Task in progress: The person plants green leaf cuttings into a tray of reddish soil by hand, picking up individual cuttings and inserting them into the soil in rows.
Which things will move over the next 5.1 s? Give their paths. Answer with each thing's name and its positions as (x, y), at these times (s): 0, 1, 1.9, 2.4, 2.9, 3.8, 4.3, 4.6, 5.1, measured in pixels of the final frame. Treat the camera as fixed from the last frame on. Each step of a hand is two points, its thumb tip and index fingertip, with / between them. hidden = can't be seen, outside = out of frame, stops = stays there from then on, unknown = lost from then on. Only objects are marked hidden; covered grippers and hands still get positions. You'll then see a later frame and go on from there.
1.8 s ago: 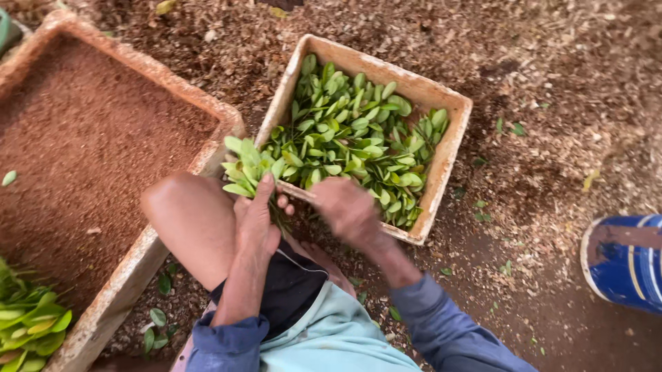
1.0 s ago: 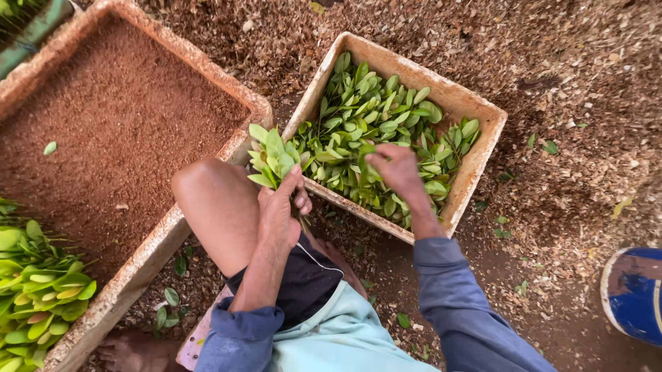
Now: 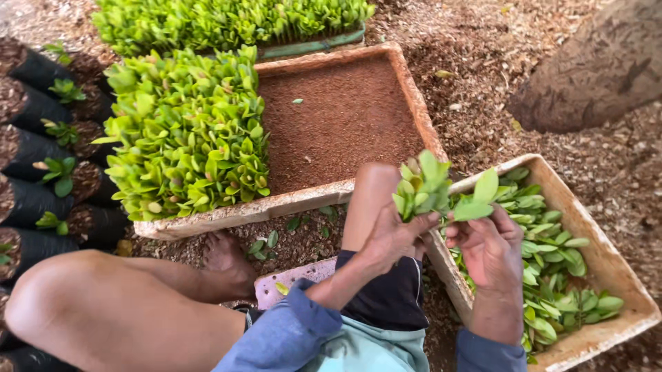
bunch of green leaf cuttings: (422, 188) (208, 122) (232, 141) (228, 150) (225, 154) (197, 147) (225, 140) (229, 154) (230, 158)
green leaf cutting: (474, 202) (276, 102) (293, 145) (266, 150) (263, 151) hidden hidden hidden hidden
green leaf cutting: hidden hidden hidden hidden hidden hidden (231, 127) (242, 129) (299, 131)
left hand: (440, 217)/(432, 212) (252, 148)/(248, 152) (253, 148)/(255, 149) (247, 151)/(250, 153) (241, 153)/(243, 152) (219, 150)/(225, 146) (252, 140)/(233, 140) (257, 159)/(242, 152) (246, 165)/(247, 164)
right hand: (469, 220)/(468, 210) (266, 140)/(265, 131) (288, 166)/(288, 157) (274, 167)/(267, 164) (273, 169)/(270, 170) (270, 158)/(263, 152) (245, 173)/(245, 166) (264, 169)/(261, 164) (290, 164)/(292, 161)

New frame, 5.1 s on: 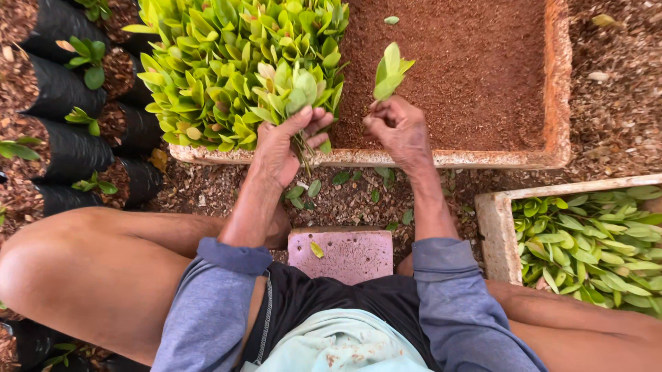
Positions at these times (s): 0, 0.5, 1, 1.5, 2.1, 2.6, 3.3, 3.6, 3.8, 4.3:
bunch of green leaf cuttings: (293, 95) (275, 83) (274, 85) (272, 74) (272, 75) (271, 75) (270, 75) (271, 75) (273, 75) (279, 80)
green leaf cutting: (390, 74) (351, 100) (347, 101) (366, 89) (365, 101) (353, 105) (340, 114) (334, 113) (336, 116) (328, 103)
left hand: (311, 110)/(312, 108) (295, 95)/(298, 92) (292, 88)/(295, 85) (288, 82)/(296, 81) (286, 82)/(294, 81) (284, 83)/(292, 80) (285, 82)/(293, 80) (287, 83)/(295, 82) (289, 86)/(298, 85) (306, 91)/(308, 94)
right hand: (365, 119)/(368, 115) (334, 127)/(331, 120) (329, 128)/(331, 130) (342, 117)/(341, 117) (340, 119)/(340, 116) (333, 121)/(335, 123) (328, 122)/(330, 126) (324, 124)/(319, 120) (329, 125)/(329, 127) (338, 114)/(336, 104)

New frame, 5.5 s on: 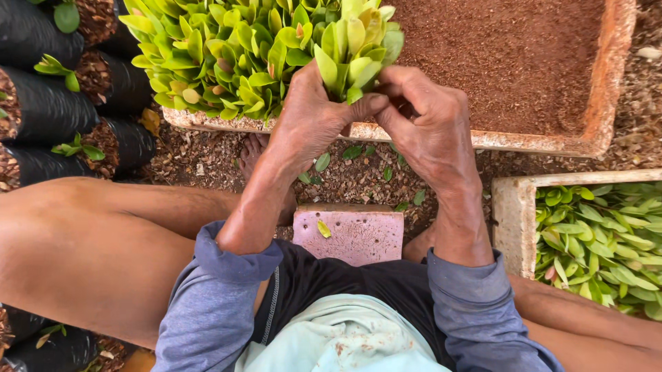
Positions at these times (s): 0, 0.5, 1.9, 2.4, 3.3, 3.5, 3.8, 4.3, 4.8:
bunch of green leaf cuttings: (355, 57) (348, 38) (306, 31) (299, 29) (298, 32) (294, 35) (291, 35) (298, 40) (315, 45)
green leaf cutting: hidden (386, 68) (371, 88) (361, 92) (356, 80) (356, 79) (355, 75) (361, 71) hidden
left hand: (389, 100)/(373, 67) (370, 78)/(355, 59) (329, 43)/(323, 40) (323, 39)/(318, 41) (322, 48)/(323, 47) (319, 44)/(317, 50) (318, 51)/(318, 46) (322, 62)/(321, 55) (334, 71)/(326, 67)
right hand: (373, 100)/(374, 75) (395, 85)/(398, 45) (358, 103)/(360, 85) (350, 108)/(350, 83) (338, 102)/(342, 96) (343, 106)/(350, 99) (336, 101)/(347, 94) (340, 100)/(345, 96) (342, 85)/(338, 68)

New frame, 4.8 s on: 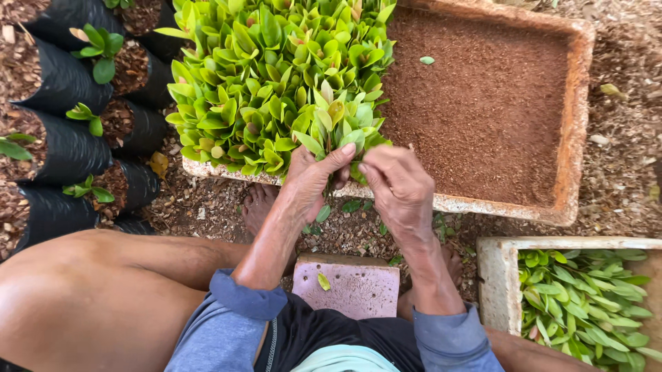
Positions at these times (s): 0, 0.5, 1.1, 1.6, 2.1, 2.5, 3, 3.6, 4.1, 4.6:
bunch of green leaf cuttings: (339, 124) (338, 123) (350, 122) (332, 124) (331, 124) (331, 121) (331, 122) (329, 120) (297, 106) (242, 124)
left hand: (356, 148)/(346, 141) (357, 146)/(345, 143) (365, 142)/(358, 133) (346, 137)/(343, 133) (346, 139)/(346, 141) (346, 139)/(345, 143) (345, 139)/(345, 143) (340, 142)/(339, 149) (317, 128)/(319, 127) (278, 138)/(290, 151)
right hand: (365, 163)/(364, 150) (355, 177)/(360, 175) (360, 170)/(358, 171) (361, 171)/(362, 166) (352, 168)/(352, 168) (351, 167)/(353, 169) (347, 170)/(350, 171) (338, 170)/(340, 168) (373, 125)/(369, 108) unknown

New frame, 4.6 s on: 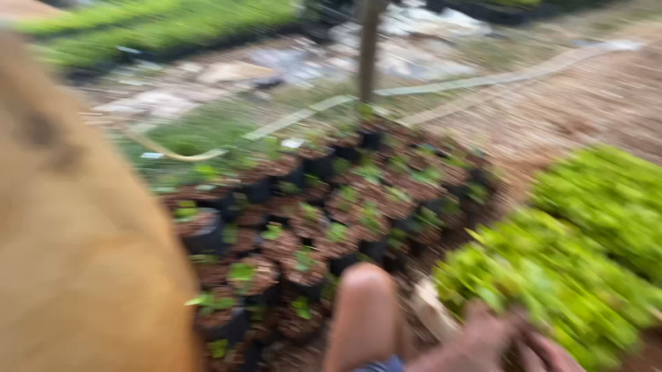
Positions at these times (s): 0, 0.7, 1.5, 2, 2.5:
bunch of green leaf cuttings: (512, 289) (552, 299) outside outside (583, 370)
left hand: (534, 310)/(530, 325) (576, 330)/(576, 318) outside unknown

